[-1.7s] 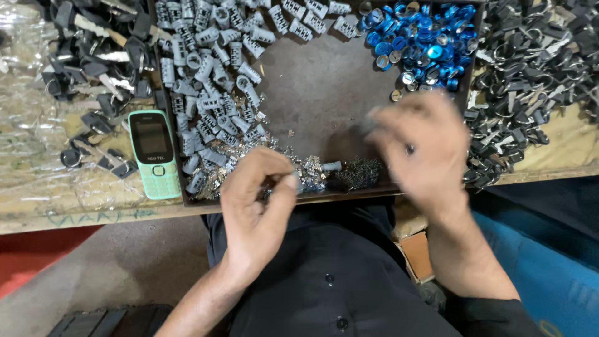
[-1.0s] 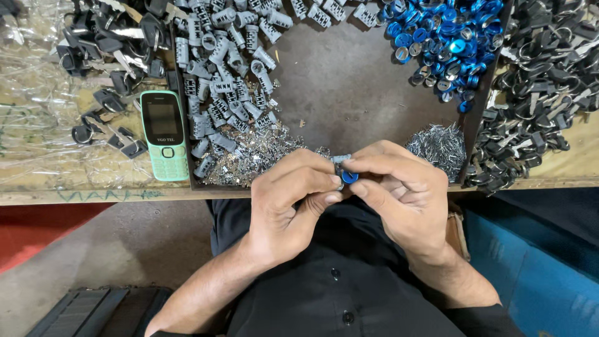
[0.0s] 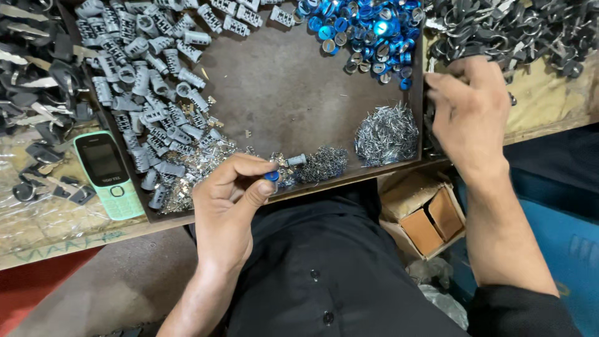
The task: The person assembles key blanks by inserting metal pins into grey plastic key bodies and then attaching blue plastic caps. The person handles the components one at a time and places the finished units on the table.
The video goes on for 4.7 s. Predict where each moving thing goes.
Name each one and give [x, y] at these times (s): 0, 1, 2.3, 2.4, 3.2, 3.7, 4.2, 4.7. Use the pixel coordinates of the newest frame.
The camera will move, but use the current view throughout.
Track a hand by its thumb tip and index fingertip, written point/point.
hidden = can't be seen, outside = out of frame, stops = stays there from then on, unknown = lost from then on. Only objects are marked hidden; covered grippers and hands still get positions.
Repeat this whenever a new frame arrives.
blue cap: [271, 176] [267, 177] [272, 177] [272, 177] [282, 190] [295, 183] [279, 181] [261, 187]
grey plastic lock cylinder: hidden hidden [274, 188] [274, 189] hidden hidden hidden [249, 184]
black-headed keys on a ring: hidden hidden [518, 40] [559, 36] [297, 191] [313, 175] [300, 180] [315, 181]
left hand: [272, 182]/[270, 169] [270, 186]/[267, 172] [268, 183]/[271, 172] [267, 183]/[271, 172] [264, 200]/[265, 181] [280, 191]/[279, 175] [272, 190]/[262, 171] [244, 184]/[255, 177]
right hand: [437, 90]/[431, 78] [457, 64]/[483, 30] [561, 28]/[555, 21] [544, 37]/[544, 28] [293, 197]/[292, 185] [300, 181]/[292, 157] [295, 177]/[277, 144] [294, 207]/[275, 178]

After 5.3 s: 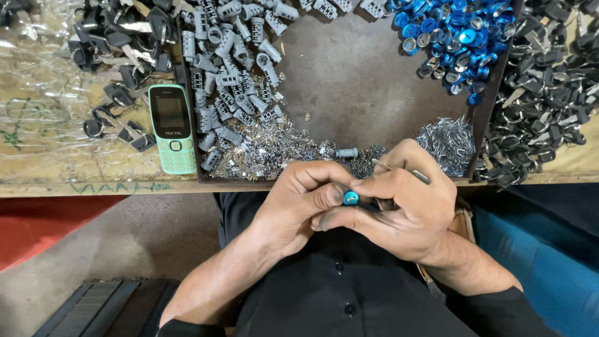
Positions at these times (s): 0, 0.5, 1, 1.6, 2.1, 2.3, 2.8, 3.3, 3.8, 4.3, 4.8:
blue cap: [350, 198] [332, 183] [341, 196] [348, 127] [355, 67] stops
grey plastic lock cylinder: [341, 192] [322, 177] hidden hidden [349, 74] stops
black-headed keys on a ring: [391, 183] [378, 183] [373, 121] [368, 51] stops
small metal pins: hidden hidden hidden hidden [293, 155] [291, 159] [330, 187] hidden hidden hidden hidden
left hand: [334, 192]/[352, 191] [323, 186]/[335, 175] [342, 200]/[339, 178] [268, 157]/[262, 148] [292, 161]/[291, 154] [287, 163]/[284, 156] [327, 191]/[323, 195] [315, 174]/[310, 178] [317, 169]/[312, 175] [307, 159]/[306, 162] [307, 166]/[304, 170]
right hand: [327, 218]/[359, 180] [355, 201]/[352, 154] [344, 218]/[322, 148] [303, 118]/[297, 110] [327, 118]/[323, 103] [302, 117]/[303, 109] [326, 196]/[340, 186] [388, 113]/[394, 103] [377, 121]/[388, 106] [376, 120]/[384, 116] [378, 124]/[385, 119]

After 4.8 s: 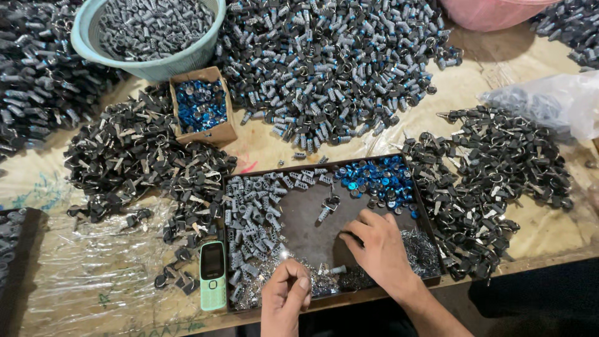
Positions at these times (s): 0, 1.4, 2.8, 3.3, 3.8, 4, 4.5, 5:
left hand: [306, 278]/[305, 283] [306, 280]/[304, 283] [330, 275]/[331, 279] [332, 279]/[333, 283] [331, 281]/[330, 282] [333, 285]/[329, 286] [327, 277]/[324, 279] [326, 276]/[322, 279]
right hand: [345, 237]/[348, 233] [348, 233]/[349, 227] [343, 277]/[342, 274] [347, 280]/[345, 277] [345, 279]/[343, 278] [340, 279]/[341, 274] [375, 227]/[371, 217] [375, 222]/[374, 217]

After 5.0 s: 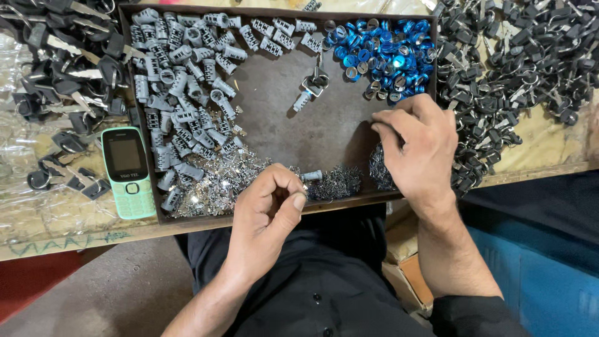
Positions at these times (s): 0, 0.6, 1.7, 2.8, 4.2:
grey plastic lock cylinder: hidden hidden hidden [212, 88] [300, 175]
small metal pins: [305, 190] [303, 188] [315, 200] hidden hidden
left hand: [303, 198]/[297, 199] [302, 197]/[294, 201] [305, 201]/[310, 200] [266, 178]/[263, 185] [300, 190]/[276, 188]
right hand: [377, 123]/[378, 117] [370, 127]/[367, 120] [315, 199]/[327, 196] [213, 80]/[199, 54] [308, 170]/[314, 160]

